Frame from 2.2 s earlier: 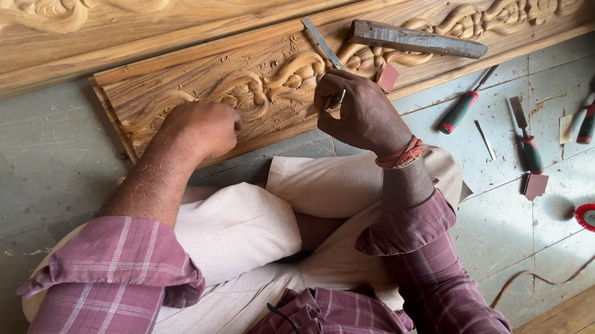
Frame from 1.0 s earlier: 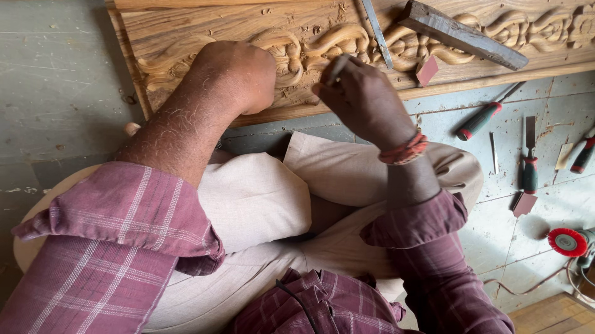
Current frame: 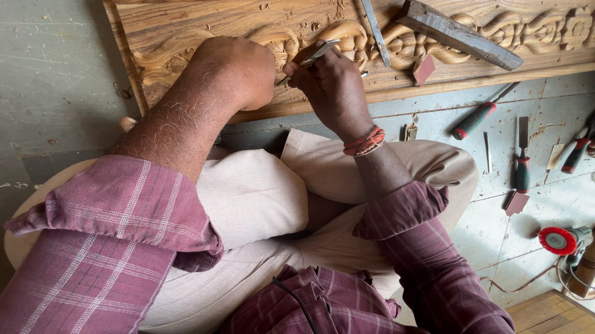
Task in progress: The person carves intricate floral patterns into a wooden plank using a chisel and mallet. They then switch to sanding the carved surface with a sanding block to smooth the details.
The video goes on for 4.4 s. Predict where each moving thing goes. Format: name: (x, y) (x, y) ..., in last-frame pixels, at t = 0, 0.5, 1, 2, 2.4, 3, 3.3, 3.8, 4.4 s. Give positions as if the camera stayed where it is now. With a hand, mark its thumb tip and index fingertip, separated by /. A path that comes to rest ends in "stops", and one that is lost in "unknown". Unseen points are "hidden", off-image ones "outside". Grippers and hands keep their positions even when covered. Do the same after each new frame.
flat dark steel chisel without handle: (308, 61) (307, 63) (307, 68) (340, 61) (323, 66) (297, 74) (327, 71) (298, 60) (382, 27)
right hand: (287, 69)/(296, 66) (288, 73)/(303, 71) (287, 75)/(300, 75) (318, 72)/(327, 68) (303, 80)/(313, 75) (284, 91)/(290, 73) (309, 83)/(321, 75) (282, 69)/(301, 67) (367, 26)/(363, 15)

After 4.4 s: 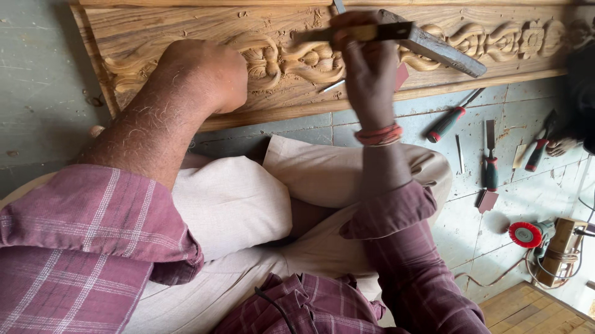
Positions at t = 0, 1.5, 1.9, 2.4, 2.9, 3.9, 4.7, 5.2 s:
flat dark steel chisel without handle: (353, 33) (334, 28) (294, 84) (312, 101) (350, 112) (414, 90) (404, 85) (416, 77)
left hand: (225, 85)/(221, 85) (222, 76)/(218, 75) (213, 67)/(211, 59) (211, 69)/(212, 63) (214, 81)/(229, 76) (265, 124)/(250, 77) (267, 112)/(263, 70) (264, 110)/(252, 65)
right hand: (339, 33)/(335, 23) (326, 29)/(324, 15) (277, 85)/(277, 80) (306, 102)/(297, 95) (336, 109)/(330, 96) (417, 80)/(409, 65) (408, 77)/(399, 64) (426, 73)/(418, 60)

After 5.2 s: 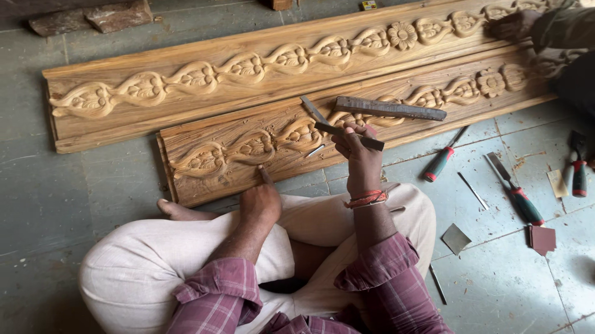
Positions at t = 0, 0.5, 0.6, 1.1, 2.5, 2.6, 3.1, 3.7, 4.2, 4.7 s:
flat dark steel chisel without handle: (349, 135) (348, 139) (347, 139) (334, 140) (317, 138) (311, 140) (314, 143) (319, 135) (292, 163) (280, 167)
left hand: (269, 191)/(257, 166) (271, 191)/(267, 165) (273, 192)/(270, 167) (276, 197)/(274, 166) (277, 193)/(274, 164) (276, 193)/(274, 165) (275, 191)/(272, 165) (266, 186)/(263, 168) (249, 167)/(249, 138) (250, 164)/(249, 139)
right hand: (350, 131)/(346, 126) (350, 132)/(345, 128) (349, 132)/(345, 128) (330, 138)/(331, 131) (311, 150)/(317, 128) (305, 153)/(311, 131) (310, 145)/(315, 139) (319, 128)/(319, 129) (288, 166)/(290, 161) (276, 171)/(272, 163)

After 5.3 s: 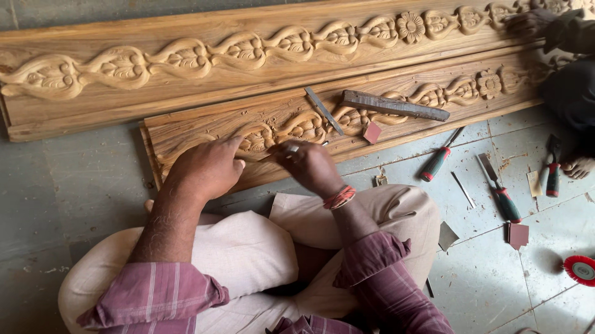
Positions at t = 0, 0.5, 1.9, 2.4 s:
flat dark steel chisel without handle: (281, 153) (334, 131) (304, 116) (304, 109)
left hand: (240, 164)/(236, 138) (239, 164)/(231, 139) (228, 159)/(239, 134) (230, 161)/(239, 135)
right hand: (275, 158)/(274, 150) (330, 128)/(331, 125) (300, 118)/(302, 115) (298, 110)/(300, 106)

